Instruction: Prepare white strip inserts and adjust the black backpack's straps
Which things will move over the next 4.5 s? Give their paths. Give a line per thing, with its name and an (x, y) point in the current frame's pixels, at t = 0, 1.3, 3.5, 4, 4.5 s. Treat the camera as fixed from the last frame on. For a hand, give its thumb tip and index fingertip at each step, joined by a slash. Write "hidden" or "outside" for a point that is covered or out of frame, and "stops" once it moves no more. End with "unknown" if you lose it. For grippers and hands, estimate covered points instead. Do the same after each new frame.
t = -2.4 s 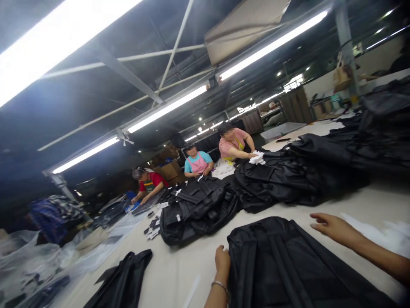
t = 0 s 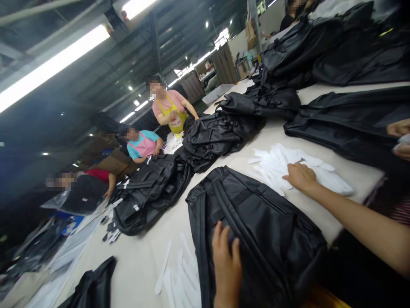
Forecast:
small bunch of white serrated strips: hidden hidden (193, 261) (229, 277) (267, 295)
left hand: (230, 242)/(226, 228) (265, 277)/(257, 256) (212, 276)/(210, 254) unknown
right hand: (285, 176)/(292, 170) (302, 162)/(300, 163) unknown

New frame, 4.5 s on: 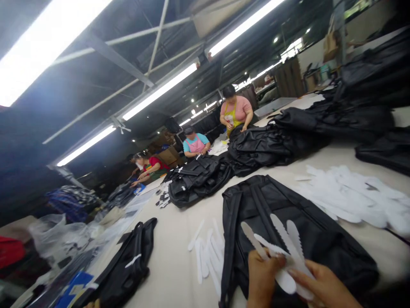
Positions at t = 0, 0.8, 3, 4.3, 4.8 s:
small bunch of white serrated strips: (284, 252) (279, 231) (278, 243) (208, 243) (207, 245)
left hand: (285, 259)/(284, 258) (288, 236)/(283, 233) (283, 234)/(280, 235) (213, 247)/(208, 245) (194, 245)/(192, 241)

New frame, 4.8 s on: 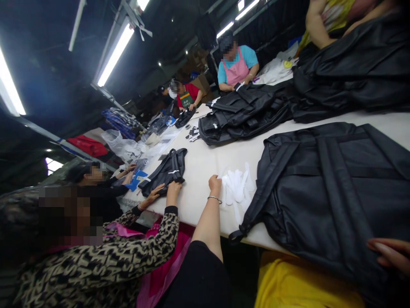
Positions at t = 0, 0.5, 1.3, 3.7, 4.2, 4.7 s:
black backpack with straps: (333, 192) (333, 192) (354, 199) (363, 202) (361, 197) (360, 199)
left hand: (220, 179)/(218, 175) (244, 202)/(236, 190) (309, 176)/(317, 180) unknown

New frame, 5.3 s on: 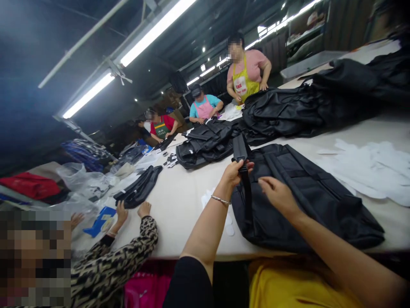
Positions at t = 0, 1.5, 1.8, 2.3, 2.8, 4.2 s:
black backpack with straps: (296, 198) (276, 194) (277, 196) (276, 195) (277, 194) (299, 191)
left hand: (244, 161)/(248, 163) (264, 207)/(264, 207) (267, 208)/(266, 209) (261, 207)/(268, 210) (265, 207)/(270, 209) (241, 207)/(245, 205)
right hand: (257, 184)/(257, 183) (280, 201)/(283, 202) (278, 215)/(281, 217) (272, 216)/(277, 220) (271, 214)/(274, 218) (254, 199)/(251, 192)

